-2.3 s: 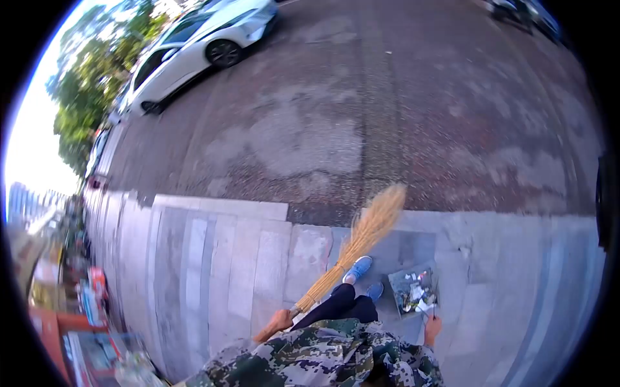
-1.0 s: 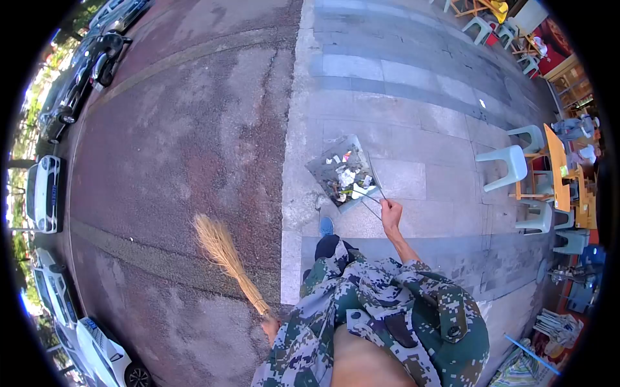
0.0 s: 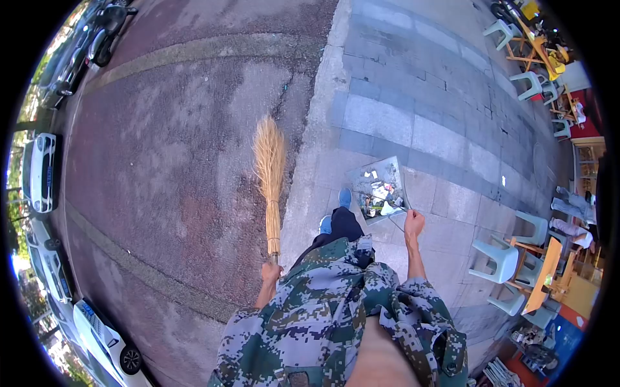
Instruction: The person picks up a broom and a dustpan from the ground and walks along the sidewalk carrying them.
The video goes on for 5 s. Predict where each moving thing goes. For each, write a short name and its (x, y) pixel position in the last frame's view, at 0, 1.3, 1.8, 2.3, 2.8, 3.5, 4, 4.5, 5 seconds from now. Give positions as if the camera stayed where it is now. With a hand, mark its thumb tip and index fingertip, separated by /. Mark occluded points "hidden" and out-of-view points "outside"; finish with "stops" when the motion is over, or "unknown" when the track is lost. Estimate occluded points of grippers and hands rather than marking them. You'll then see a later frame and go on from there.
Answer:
straw broom: (272, 201) (274, 291) (238, 174) (256, 257) (241, 154) (205, 181) (214, 208) (276, 130) (240, 172)
metal dustpan with long handle: (379, 191) (371, 214) (354, 204) (359, 218) (348, 220) (343, 218) (344, 218) (334, 221) (332, 221)
left hand: (280, 266)/(277, 268) (214, 362)/(213, 357) (205, 249)/(203, 250) (189, 306)/(188, 301) (161, 207)/(160, 203) (111, 190)/(112, 188) (127, 220)/(128, 219) (184, 152)/(184, 148) (153, 147)/(158, 147)
right hand: (411, 210)/(410, 213) (379, 221)/(386, 221) (373, 215)/(379, 218) (357, 232)/(362, 235) (352, 245)/(357, 249) (339, 239)/(344, 245) (335, 236)/(339, 242) (328, 246)/(331, 252) (317, 228)/(317, 233)

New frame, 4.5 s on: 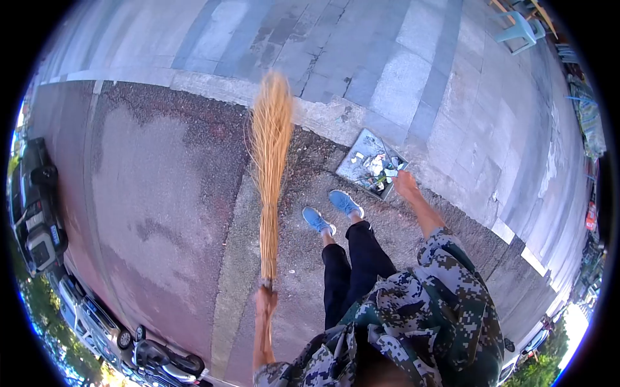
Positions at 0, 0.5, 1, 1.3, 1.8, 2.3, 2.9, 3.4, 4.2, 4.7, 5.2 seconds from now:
straw broom: (269, 201) (300, 237) (285, 221) (321, 191) (284, 201) (270, 210) (266, 209) (243, 193) (251, 204) (271, 181) (289, 218)
metal dustpan with long handle: (371, 164) (370, 164) (368, 158) (386, 129) (349, 119) (337, 122) (338, 124) (332, 111) (307, 110) (312, 93) (262, 132)
left hand: (273, 293)/(269, 291) (259, 315)/(259, 309) (296, 246)/(293, 243) (373, 256)/(369, 255) (310, 190)/(308, 189) (333, 231)/(332, 232) (330, 236)/(331, 237) (302, 225)/(305, 228) (288, 233)/(295, 239) (307, 234)/(311, 243) (337, 261)/(344, 267)
right hand: (393, 178)/(400, 177) (373, 181)/(377, 181) (394, 169)/(399, 169) (416, 114)/(418, 117) (373, 111)/(377, 114) (371, 115)/(376, 115) (368, 116)/(377, 118) (374, 103)/(384, 105) (355, 91)/(364, 94) (351, 86)/(359, 85) (293, 115)/(300, 108)

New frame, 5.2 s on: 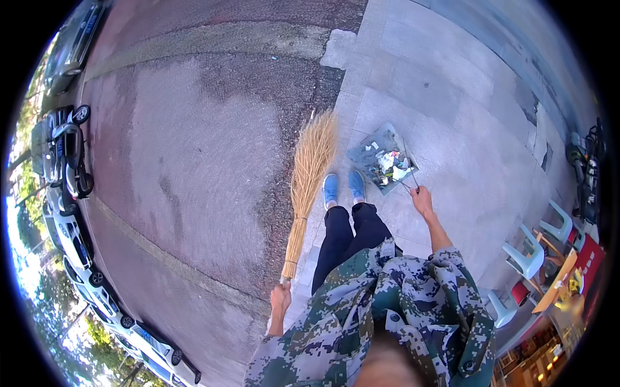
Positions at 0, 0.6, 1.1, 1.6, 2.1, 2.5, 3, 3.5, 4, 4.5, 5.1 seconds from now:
straw broom: (301, 213) (312, 173) (295, 260) (329, 270) (319, 247) (266, 200) (294, 146) (309, 164) (286, 210) (323, 248) (280, 135)
metal dustpan with long handle: (384, 159) (394, 134) (378, 143) (382, 158) (397, 145) (389, 149) (412, 150) (403, 122) (370, 121) (400, 104) (428, 70)
left hand: (288, 283)/(283, 290) (311, 252)/(308, 253) (309, 344)/(306, 342) (314, 348)/(312, 346) (310, 340)/(308, 338) (291, 296)/(288, 294) (293, 237)/(292, 236) (322, 249)/(319, 251) (311, 299)/(308, 299) (282, 349)/(278, 344) (260, 254)/(252, 251)
right hand: (412, 189)/(417, 191) (406, 146)/(411, 147) (397, 159)/(401, 158) (396, 177)/(399, 174) (418, 166)/(422, 163) (420, 158)/(426, 158) (453, 179)/(456, 185) (436, 146)/(441, 148) (392, 137)/(399, 136) (404, 122)/(410, 122) (466, 114)/(464, 122)

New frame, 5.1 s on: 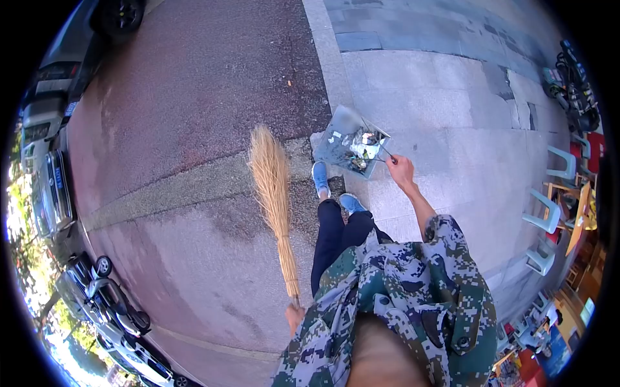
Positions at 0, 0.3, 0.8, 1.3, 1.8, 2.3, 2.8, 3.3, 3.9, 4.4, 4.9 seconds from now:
straw broom: (281, 230) (270, 154) (302, 158) (284, 152) (284, 193) (321, 188) (320, 112) (327, 98) (336, 106) (323, 84) (360, 127)
metal dustpan with long handle: (352, 142) (380, 117) (386, 131) (395, 122) (411, 123) (416, 126) (421, 120) (417, 114) (423, 123) (431, 137) (443, 150)
left hand: (302, 306)/(297, 306) (277, 242)/(274, 243) (277, 224)/(274, 226) (271, 238)/(267, 239) (233, 287)/(230, 287) (260, 259)/(258, 257) (278, 191)/(274, 190) (286, 156)/(282, 159) (287, 155)/(284, 157) (236, 117)/(238, 117) (276, 114)/(273, 114)
right hand: (391, 161)/(394, 164) (413, 134)/(417, 139) (395, 142)/(400, 144) (392, 136)/(396, 139) (403, 138)/(407, 139) (403, 139)/(407, 139) (415, 139)/(417, 140) (410, 129)/(413, 131) (420, 136)/(423, 139) (430, 156)/(431, 161) (434, 150)/(434, 155)

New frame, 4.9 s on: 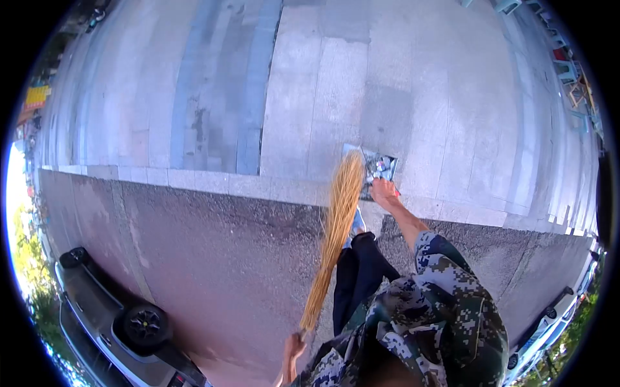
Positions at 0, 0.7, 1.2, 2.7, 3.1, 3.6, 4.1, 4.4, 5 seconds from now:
straw broom: (329, 256) (251, 148) (244, 43) outside outside (370, 0) (295, 0) outside outside
metal dustpan with long handle: (373, 171) (384, 134) (368, 95) (412, 42) (432, 46) (436, 38) (418, 46) (406, 41) outside
left hand: (302, 340)/(301, 339) (268, 240)/(261, 243) (218, 110)/(214, 115) outside outside outside (194, 4)/(190, 8) (267, 25)/(259, 29) (233, 9)/(235, 11)
right hand: (371, 189)/(377, 186) (411, 153)/(418, 156) (397, 116)/(403, 125) (427, 58)/(431, 66) (430, 51)/(433, 58) (433, 43)/(433, 47) (428, 60)/(431, 69) (422, 52)/(425, 57) outside

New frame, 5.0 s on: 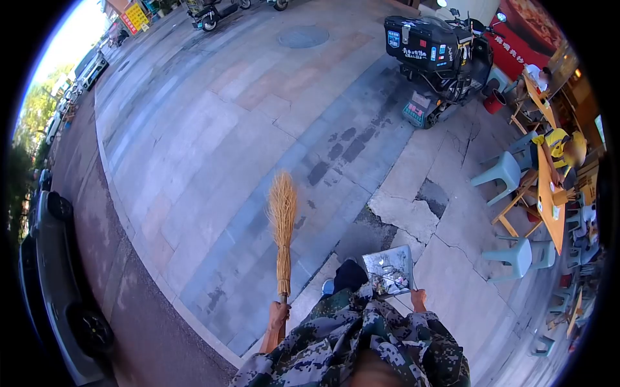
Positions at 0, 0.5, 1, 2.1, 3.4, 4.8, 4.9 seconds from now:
straw broom: (283, 247) (271, 202) (257, 128) (278, 36) (293, 40) (409, 19) (422, 23)
metal dustpan with long handle: (389, 271) (367, 203) (338, 147) (326, 68) (333, 56) (404, 48) (409, 52)
left hand: (289, 306)/(289, 310) (282, 253)/(279, 259) (258, 164)/(255, 171) (263, 49)/(262, 50) (256, 32)/(254, 32) (382, 9)/(382, 9) (395, 13)/(394, 12)
right hand: (412, 289)/(415, 293) (392, 215)/(397, 220) (362, 158)/(368, 163) (337, 69)/(341, 74) (335, 58)/(338, 60) (403, 48)/(403, 50) (408, 52)/(408, 54)

